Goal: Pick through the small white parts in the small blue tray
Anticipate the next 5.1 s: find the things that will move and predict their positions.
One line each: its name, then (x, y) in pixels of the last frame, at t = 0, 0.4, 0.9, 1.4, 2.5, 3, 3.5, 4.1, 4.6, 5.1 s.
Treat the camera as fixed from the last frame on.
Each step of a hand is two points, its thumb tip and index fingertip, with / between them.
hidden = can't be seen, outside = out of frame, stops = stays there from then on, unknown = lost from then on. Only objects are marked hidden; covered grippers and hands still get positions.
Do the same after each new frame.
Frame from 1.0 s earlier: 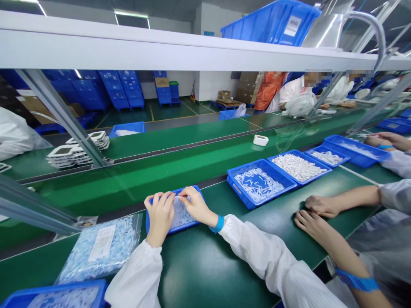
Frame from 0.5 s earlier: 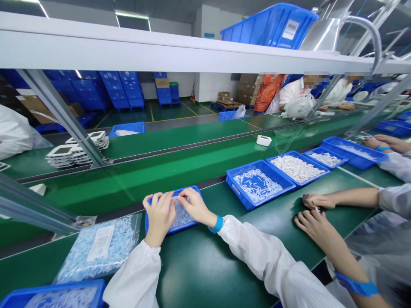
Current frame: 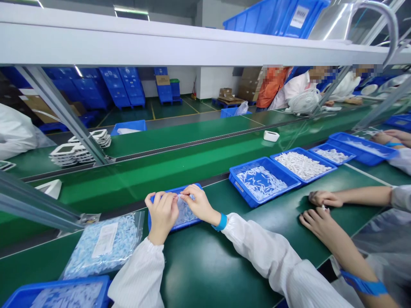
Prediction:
right hand: (181, 195)/(181, 197) (180, 198)/(182, 202) (178, 200)/(183, 203) (179, 193)/(181, 198) (182, 197)/(180, 199) (179, 194)/(179, 197) (179, 194)/(179, 193) (180, 197)/(182, 202) (216, 165)/(211, 165) (202, 192)/(200, 193)

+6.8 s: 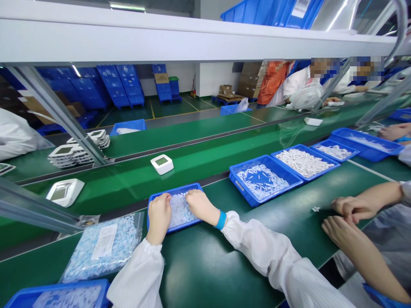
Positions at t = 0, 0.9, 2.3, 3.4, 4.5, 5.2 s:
left hand: (168, 198)/(172, 197) (172, 197)/(175, 193) (176, 200)/(179, 201) stops
right hand: (192, 202)/(189, 203) (178, 197)/(176, 196) (184, 197)/(182, 201) (178, 204)/(182, 202) (179, 195)/(182, 198) (180, 195)/(184, 198)

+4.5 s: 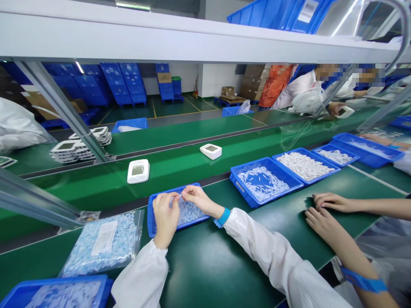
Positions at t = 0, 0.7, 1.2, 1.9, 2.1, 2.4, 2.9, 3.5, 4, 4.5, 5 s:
left hand: (177, 196)/(179, 198) (178, 198)/(180, 201) (177, 198)/(179, 199) (177, 198)/(179, 199) (177, 198)/(180, 200) (177, 198)/(180, 200) (176, 200)/(180, 203) (179, 200)/(183, 201) (178, 199)/(181, 195) (180, 199)/(182, 195) (180, 202)/(184, 206)
right hand: (181, 194)/(183, 196) (181, 193)/(185, 197) (183, 198)/(184, 203) (185, 199)/(183, 202) (185, 199)/(184, 202) (184, 200)/(183, 203) (184, 199)/(185, 204) (183, 194)/(186, 198) (184, 190)/(188, 201) (184, 190)/(189, 202) (185, 192)/(189, 204)

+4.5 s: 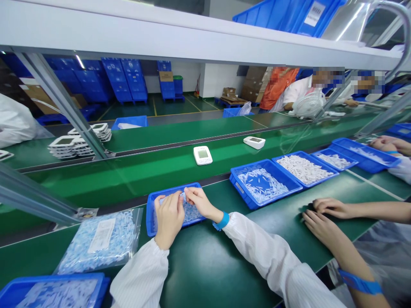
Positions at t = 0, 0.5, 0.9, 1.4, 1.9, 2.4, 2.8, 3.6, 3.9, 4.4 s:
left hand: (181, 199)/(183, 194) (181, 201)/(184, 205) (178, 203)/(183, 207) (179, 203)/(184, 208) (179, 202)/(184, 209) (181, 201)/(186, 208) (182, 199)/(186, 195) (179, 202)/(185, 206) (179, 203)/(185, 206) (181, 199)/(183, 193)
right hand: (185, 189)/(190, 201) (186, 191)/(190, 203) (184, 198)/(191, 208) (184, 195)/(192, 208) (185, 196)/(193, 207) (186, 193)/(191, 206) stops

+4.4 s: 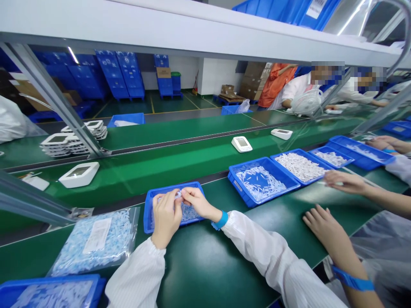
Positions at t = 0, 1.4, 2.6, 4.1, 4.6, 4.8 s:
left hand: (178, 198)/(180, 192) (174, 199)/(180, 199) (176, 197)/(179, 196) (175, 203)/(183, 203) (177, 198)/(180, 196) (176, 198)/(179, 196)
right hand: (181, 191)/(186, 201) (180, 194)/(184, 202) (181, 191)/(183, 199) (179, 195)/(183, 204) (180, 192)/(183, 194) (180, 192)/(182, 193)

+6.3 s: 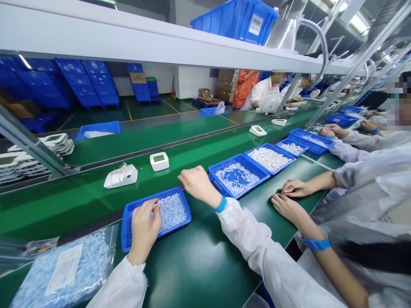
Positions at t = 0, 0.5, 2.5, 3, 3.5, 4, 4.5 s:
white device housing with exposed wires: (121, 176) (121, 176) (135, 165) (29, 270) hidden hidden hidden
left hand: (158, 206)/(160, 202) (139, 212)/(146, 208) (118, 224)/(126, 216) (7, 268)/(49, 253) (137, 215)/(135, 207) (144, 214)/(147, 210) (144, 214)/(146, 213)

